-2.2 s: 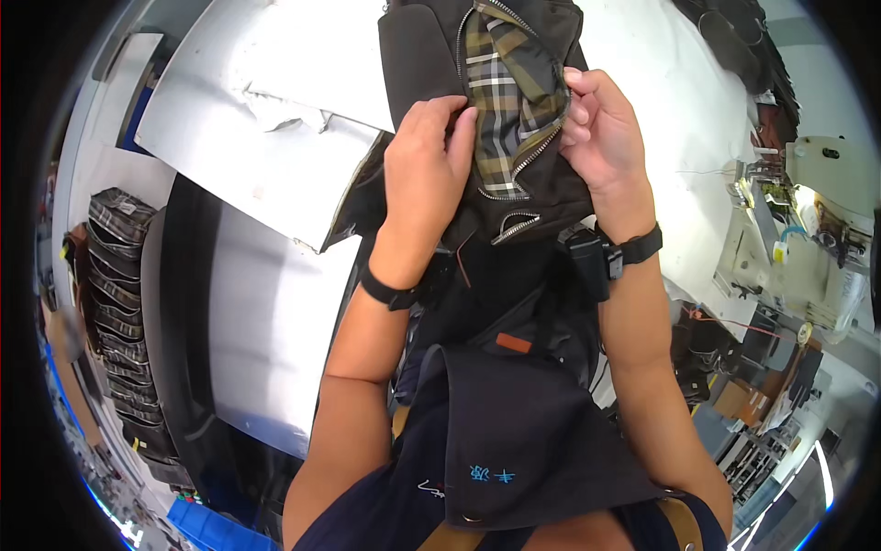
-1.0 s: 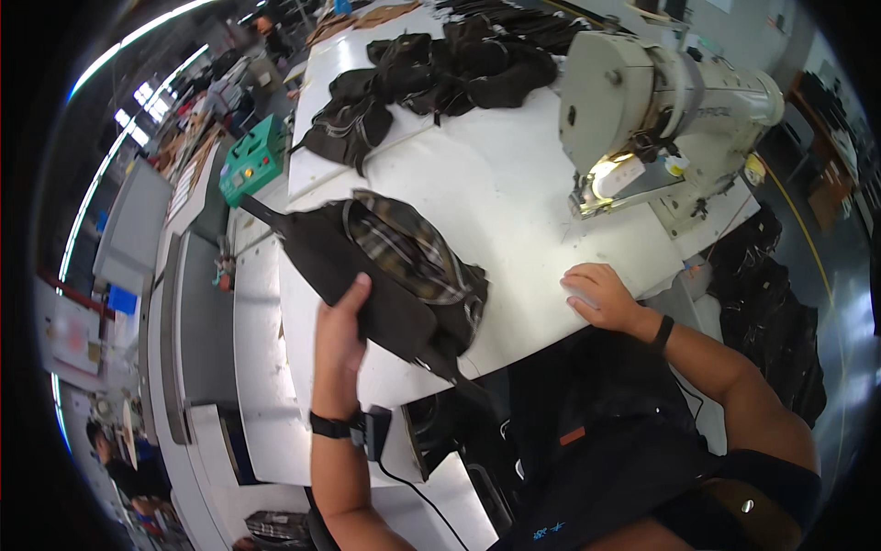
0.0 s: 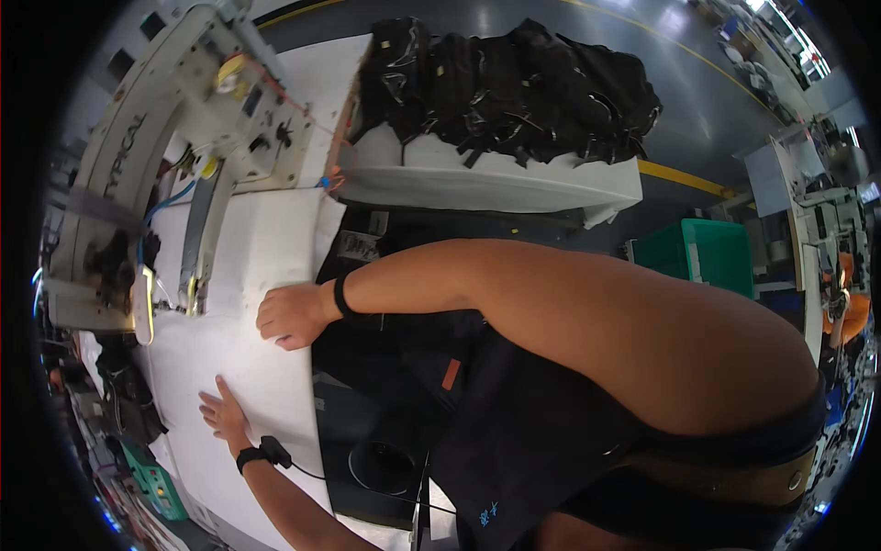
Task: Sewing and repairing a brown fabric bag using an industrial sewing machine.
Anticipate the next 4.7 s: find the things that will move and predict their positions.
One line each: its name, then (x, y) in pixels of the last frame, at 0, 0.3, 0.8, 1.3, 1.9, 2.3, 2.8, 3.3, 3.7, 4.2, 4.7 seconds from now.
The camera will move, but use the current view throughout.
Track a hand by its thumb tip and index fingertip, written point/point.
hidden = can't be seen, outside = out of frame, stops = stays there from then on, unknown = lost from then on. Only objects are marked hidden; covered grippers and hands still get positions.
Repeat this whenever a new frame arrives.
brown zippered bag with plaid lining: (619, 96) (619, 96) (612, 97) (618, 71) (318, 259) (258, 448) (272, 412) (280, 411) (279, 414) (285, 422) (302, 412)
left hand: (219, 379)/(199, 395) (228, 392)/(209, 408) (228, 404)/(209, 418) (228, 409)/(208, 419) (255, 413)/(225, 413) (276, 468)/(241, 466) (284, 467)/(247, 471) (285, 467)/(245, 464) (272, 476)/(245, 467) (280, 486)/(248, 483) (318, 491)/(301, 490)
right hand: (282, 345)/(274, 338) (342, 260)/(323, 251) (624, 78)/(647, 79) (638, 43)/(642, 50) (377, 152)/(412, 129) (237, 379)/(210, 368) (274, 322)/(259, 316) (286, 324)/(264, 319) (286, 331)/(260, 327) (272, 350)/(244, 336) (258, 341)/(255, 333)

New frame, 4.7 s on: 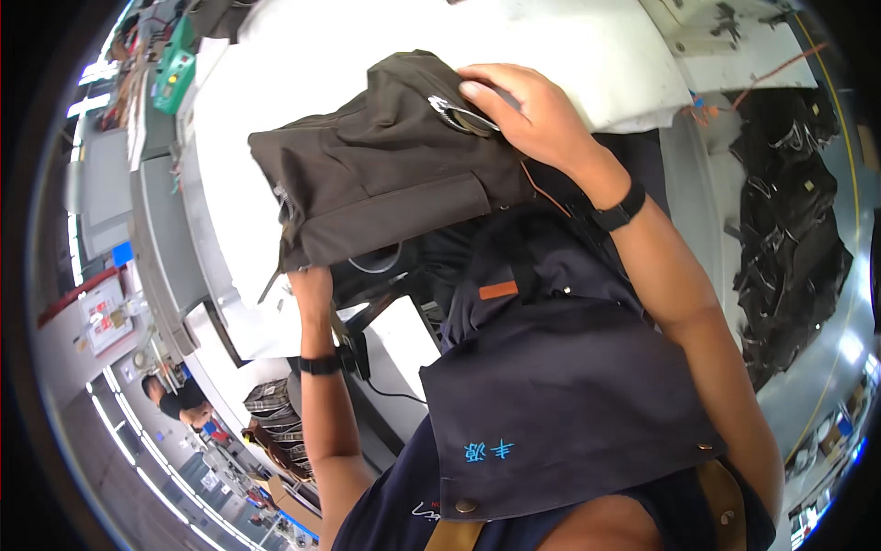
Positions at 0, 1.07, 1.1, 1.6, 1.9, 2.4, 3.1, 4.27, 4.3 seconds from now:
brown zippered bag with plaid lining: (392, 165) (322, 194) (318, 192) (396, 244) (421, 235) (333, 200) (350, 177) (350, 224) (348, 240)
left hand: (314, 237)/(299, 216) (242, 255)/(242, 221) (216, 253)/(221, 217) (380, 217)/(399, 200) (460, 243)/(468, 239) (337, 93)/(326, 79) (330, 142)/(309, 113) (336, 322)/(275, 280) (345, 328)/(277, 286)
right hand: (467, 94)/(467, 77) (471, 78)/(464, 72) (469, 77)/(461, 71) (436, 195)/(398, 203) (469, 261)/(456, 226) (383, 172)/(396, 118) (385, 152)/(364, 139) (405, 277)/(355, 269) (412, 283)/(356, 274)

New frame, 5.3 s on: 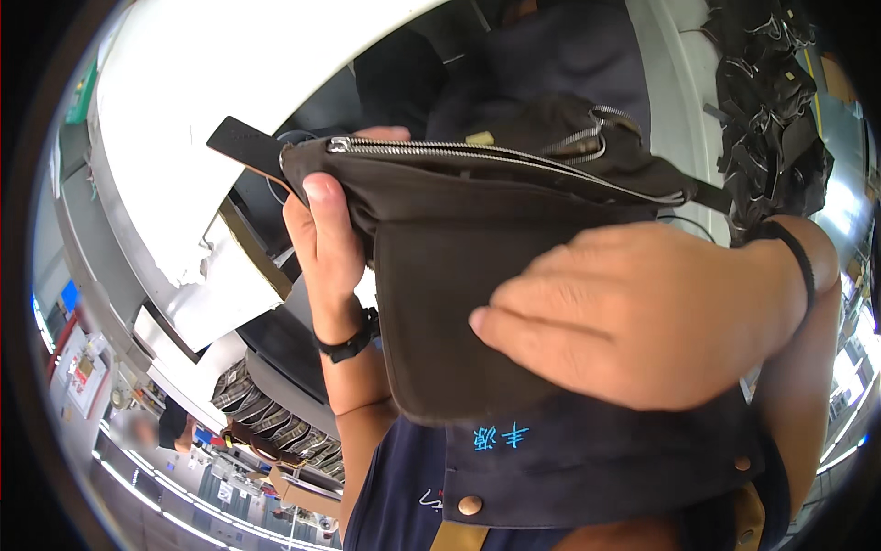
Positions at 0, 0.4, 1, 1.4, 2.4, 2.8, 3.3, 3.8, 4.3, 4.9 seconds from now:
brown zippered bag with plaid lining: (496, 214) (465, 181) (464, 147) (461, 126) (483, 136) (492, 133) (484, 132) (481, 126) (480, 125) (486, 116)
left hand: (304, 178)/(374, 144) (262, 238)/(341, 143) (337, 204)/(312, 173) (297, 196)/(314, 165) (326, 189)/(341, 158) (332, 181)/(340, 166) (338, 186)/(336, 168) (361, 189)/(338, 178) (353, 181)/(338, 171) (370, 164)/(354, 155)
right hand: (574, 353)/(517, 322) (540, 228)/(511, 166) (462, 213)/(440, 172) (459, 168)/(465, 83) (391, 166)/(384, 189) (398, 154)/(390, 174) (391, 148)/(380, 164) (394, 156)/(386, 171) (393, 150)/(380, 163) (410, 136)/(394, 152)

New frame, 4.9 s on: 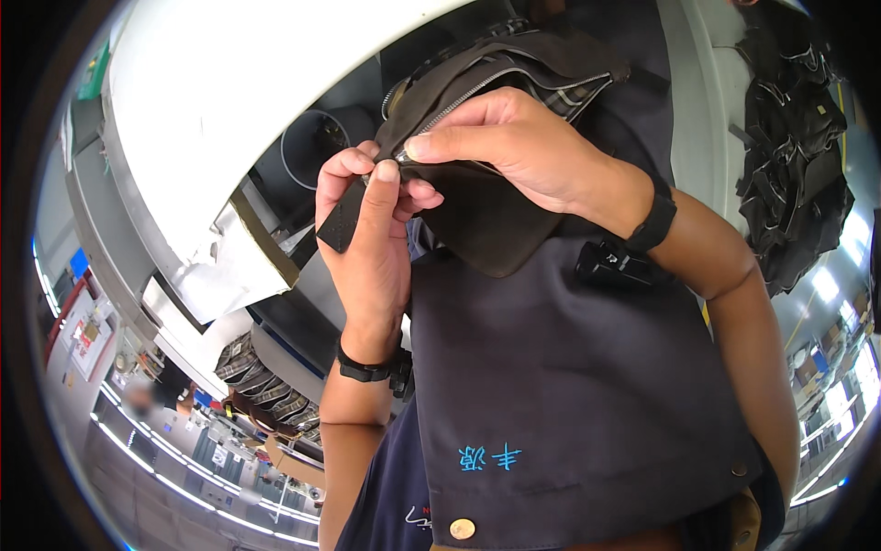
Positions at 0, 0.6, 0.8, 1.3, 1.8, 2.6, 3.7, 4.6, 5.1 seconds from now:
brown zippered bag with plaid lining: (502, 131) (492, 166) (476, 197) (350, 247) (90, 151) hidden hidden hidden hidden
left hand: (383, 170)/(368, 159) (374, 221)/(358, 199) (325, 264)/(303, 223) (206, 301)/(182, 258) unknown
right hand: (423, 149)/(408, 161) (415, 191)/(399, 190) (372, 217)/(353, 214) (202, 261)/(213, 266) unknown

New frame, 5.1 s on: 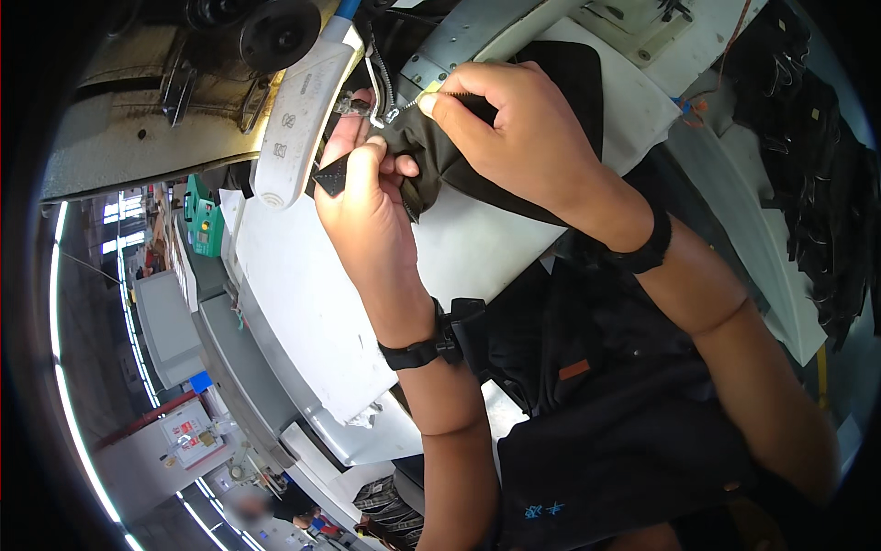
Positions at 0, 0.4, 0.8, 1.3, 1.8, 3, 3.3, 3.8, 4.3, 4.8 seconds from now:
brown zippered bag with plaid lining: (454, 145) (457, 142) (453, 138) (453, 126) (449, 149) (456, 126) (457, 126) (448, 131) (451, 130) (460, 123)
left hand: (373, 137)/(360, 99) (373, 137)/(366, 96) (376, 130)/(370, 118) (375, 135)/(380, 127) (389, 146)/(386, 135) (377, 142)/(371, 133) (381, 141)/(369, 133) (382, 136)/(372, 127) (387, 135)/(379, 124) (381, 140)/(373, 127)
right hand: (438, 102)/(450, 107) (439, 100)/(456, 104) (450, 79)/(455, 68) (415, 97)/(407, 101) (418, 107)/(419, 107) (405, 100)/(406, 103) (400, 93)/(413, 94) (399, 90)/(409, 88) (395, 92)/(408, 88) (407, 95)/(410, 97)

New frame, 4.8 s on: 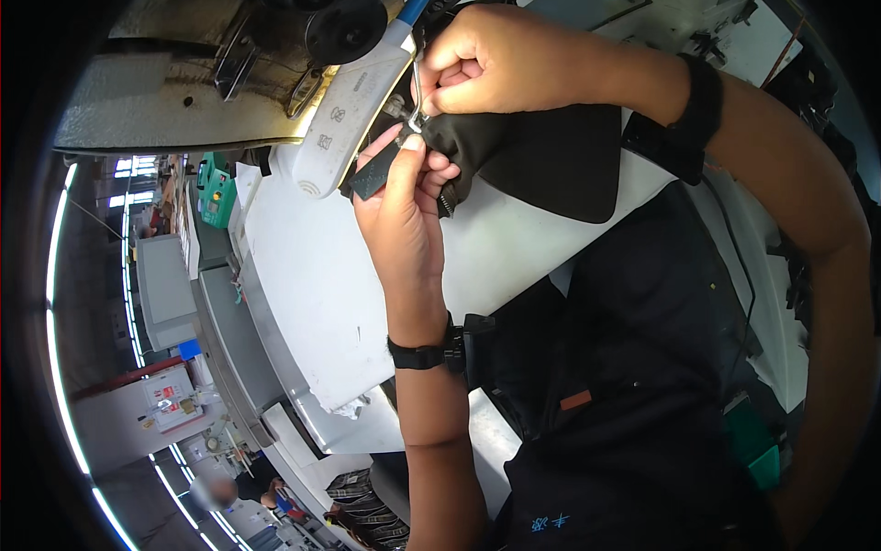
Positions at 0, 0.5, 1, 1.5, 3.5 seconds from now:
left hand: (410, 142)/(403, 128) (407, 138)/(403, 124) (405, 141)/(410, 123) (412, 137)/(412, 123) (410, 134)/(431, 133)
right hand: (443, 103)/(444, 105) (433, 95)/(451, 91) (444, 102)/(437, 103) (437, 95)/(462, 89) (795, 68)/(780, 32)

